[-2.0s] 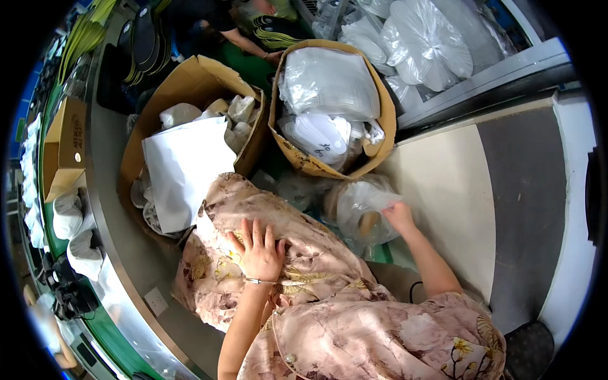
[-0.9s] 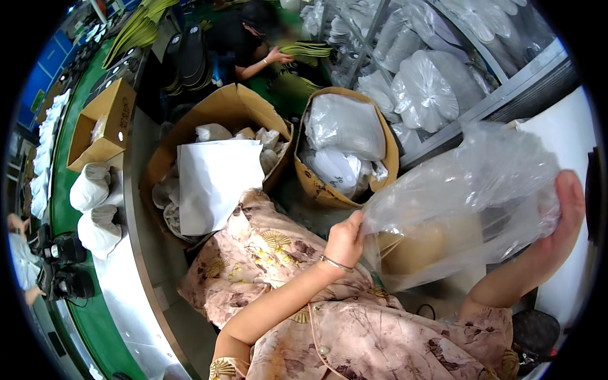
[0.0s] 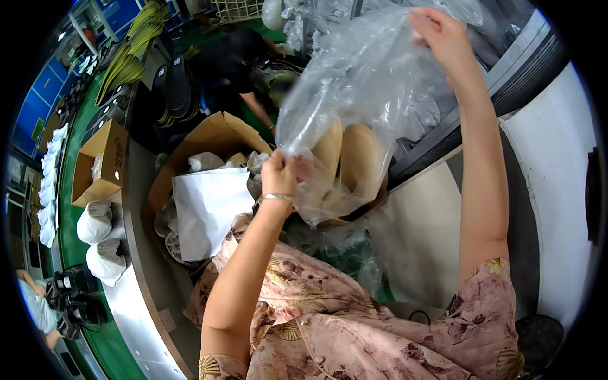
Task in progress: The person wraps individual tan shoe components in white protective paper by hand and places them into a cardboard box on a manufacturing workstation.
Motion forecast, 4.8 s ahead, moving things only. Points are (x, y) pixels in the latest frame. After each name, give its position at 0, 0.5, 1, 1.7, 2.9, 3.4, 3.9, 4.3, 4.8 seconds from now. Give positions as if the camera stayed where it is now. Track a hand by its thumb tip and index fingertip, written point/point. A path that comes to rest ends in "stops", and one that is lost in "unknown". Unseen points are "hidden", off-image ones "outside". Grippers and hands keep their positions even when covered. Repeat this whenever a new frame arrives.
clear plastic bag of tan shoe inserts: (351, 123) (321, 133) (317, 154) (317, 165) (326, 157) (321, 168) (328, 158) stops
stack of tan shoe inserts: (323, 161) (306, 159) (317, 171) (322, 161) (322, 155) (316, 170) (320, 166) (322, 167) (335, 168)
stack of tan shoe inserts: (361, 166) (340, 166) (353, 186) (355, 183) (349, 187) (348, 196) (351, 180) (353, 195) (353, 195)
left hand: (295, 155)/(301, 156) (279, 140)/(283, 145) (240, 160)/(241, 164) (246, 166)/(239, 164) (308, 190)/(307, 189) (263, 187)/(262, 187) (306, 175)/(301, 156) (314, 203)/(303, 176) (316, 212)/(305, 182)
right hand: (418, 23)/(420, 15) (344, 175)/(353, 176) (379, 176)/(381, 176) (383, 172)/(378, 160) (366, 204)/(367, 204) (373, 212)/(371, 208) (367, 165)/(374, 156) (326, 147)/(336, 150) (339, 173)/(350, 180)

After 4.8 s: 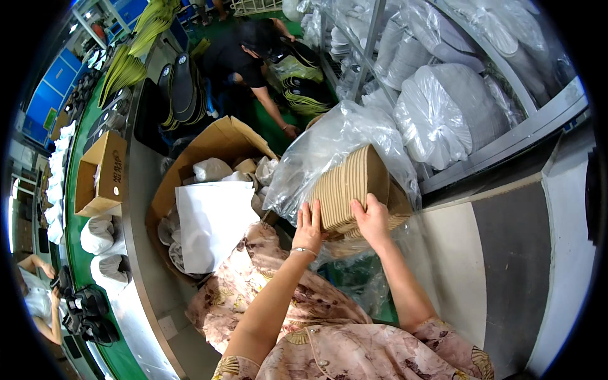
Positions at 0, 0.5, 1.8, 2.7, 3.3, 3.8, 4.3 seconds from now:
stack of tan shoe inserts: (350, 188) (371, 170) (144, 298) (115, 307) (121, 313) stops
stack of tan shoe inserts: (395, 207) (395, 207) (395, 207) (395, 207) (395, 207) (369, 219) (369, 214)
left hand: (325, 233)/(315, 202) (317, 227)/(307, 196) (134, 320)/(141, 304) (116, 320)/(115, 313) (127, 338)/(124, 337) (165, 298)/(149, 287) (304, 261)/(304, 247)
right hand: (353, 201)/(364, 209) (385, 195)/(386, 196) (168, 318)/(155, 280) (124, 308)/(125, 285) (156, 311)/(143, 298) (390, 197)/(396, 195) (382, 199)/(383, 199)

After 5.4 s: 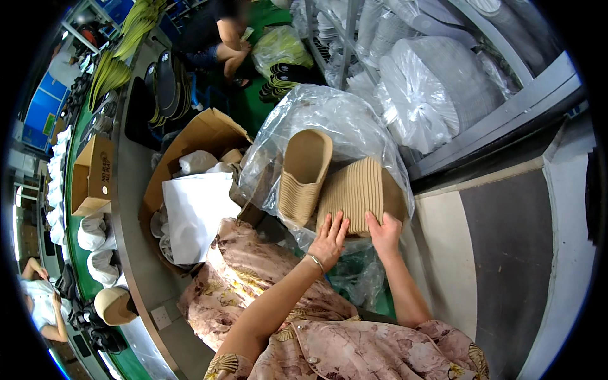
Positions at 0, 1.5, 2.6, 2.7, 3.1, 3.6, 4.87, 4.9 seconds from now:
stack of tan shoe inserts: (359, 196) (159, 299) (134, 361) (133, 359) (131, 360) (146, 355) (139, 358) (139, 358)
single tan shoe insert: hidden hidden hidden hidden hidden (99, 341) (188, 305) (188, 307)
left hand: (343, 247)/(347, 220) (138, 325)/(132, 295) (125, 370)/(119, 369) (121, 368)/(117, 365) (123, 372)/(120, 367) (119, 365)/(121, 361) (172, 315)/(178, 305) (172, 316)/(178, 306)
right hand: (369, 214)/(377, 224) (169, 293)/(164, 288) (127, 364)/(130, 361) (127, 365)/(130, 362) (121, 370)/(128, 365) (83, 326)/(88, 326) (185, 261)/(191, 261) (185, 257)/(191, 254)

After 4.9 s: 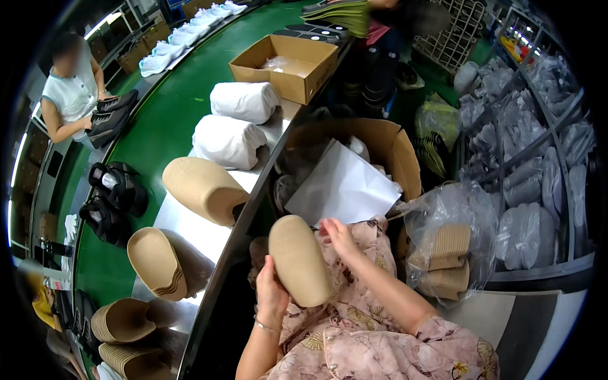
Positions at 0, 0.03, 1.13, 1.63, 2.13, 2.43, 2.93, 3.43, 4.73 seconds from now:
single tan shoe insert: (299, 260) (295, 261) (290, 266) (297, 246) (308, 227) (316, 210) (324, 187) (344, 220) (349, 221)
white wrapping paper sheet: (343, 188) (343, 188) (347, 189) (334, 188) (353, 160) (356, 174) (360, 210) (372, 229) (361, 236)
left hand: (268, 256)/(283, 252) (264, 257)/(279, 252) (263, 263)/(275, 261) (276, 243)/(284, 245) (295, 227)/(300, 235) (304, 214)/(307, 222) (320, 212)/(327, 209) (332, 223)/(338, 217) (317, 239)/(313, 222)
right hand: (325, 220)/(320, 223) (327, 217)/(324, 217) (324, 207)/(327, 201) (357, 184)/(354, 181) (361, 167)/(356, 164) (360, 177)/(354, 170) (342, 244)/(340, 239) (338, 197)/(342, 170) (330, 230)/(342, 186)

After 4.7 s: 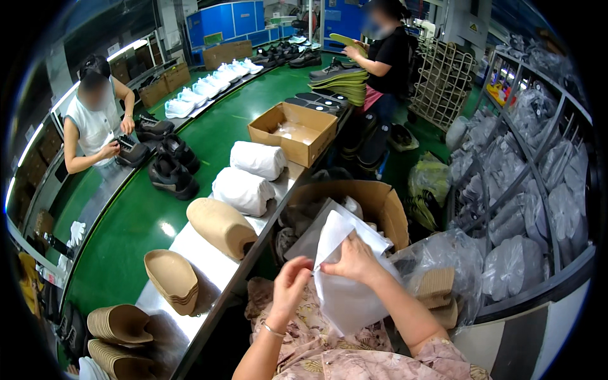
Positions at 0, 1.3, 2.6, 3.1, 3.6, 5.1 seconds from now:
single tan shoe insert: (340, 261) (336, 263) (304, 273) (304, 273) (301, 258) (282, 253)
white wrapping paper sheet: (350, 274) (350, 266) (308, 283) (311, 283) (303, 263) (283, 253)
left hand: (313, 274)/(310, 260) (289, 265)/(288, 259) (272, 286)/(304, 263) (288, 287)/(309, 265) (290, 258)/(301, 243) (254, 258)/(293, 234)
right hand: (324, 268)/(335, 233) (324, 264)/(333, 219) (339, 261)/(319, 263) (331, 253)/(323, 253) (339, 299)/(342, 239) (322, 287)/(313, 261)

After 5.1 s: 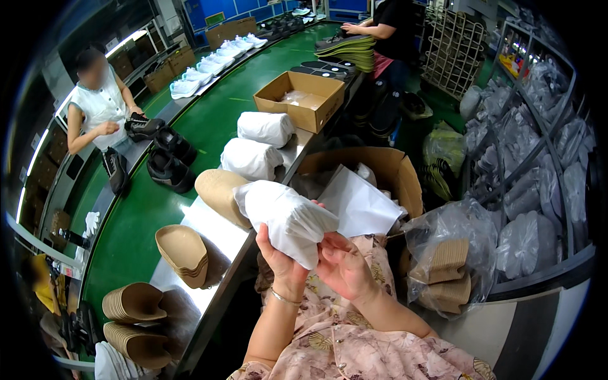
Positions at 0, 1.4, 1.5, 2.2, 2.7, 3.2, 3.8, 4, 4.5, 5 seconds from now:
single tan shoe insert: (287, 218) (291, 228) (289, 230) (278, 225) (283, 225) (311, 219) (291, 184) (266, 155) (257, 153) (251, 156)
white wrapping paper sheet: (287, 218) (289, 228) (287, 230) (276, 226) (281, 225) (309, 217) (291, 184) (266, 155) (257, 153) (251, 156)
left hand: (258, 225)/(298, 199) (273, 243)/(309, 211) (275, 243)/(309, 212) (266, 240)/(297, 209) (280, 245)/(298, 220) (292, 238)/(288, 219) (244, 154)/(255, 160) (224, 129)/(235, 136) (234, 138)/(231, 147) (218, 131)/(209, 137)
right hand: (327, 253)/(318, 226) (356, 246)/(328, 221) (355, 246)/(329, 220) (356, 241)/(334, 239) (354, 240)/(341, 229) (328, 261)/(365, 222) (309, 212)/(331, 168) (275, 168)/(296, 135) (258, 162)/(279, 132) (270, 172)/(289, 143)

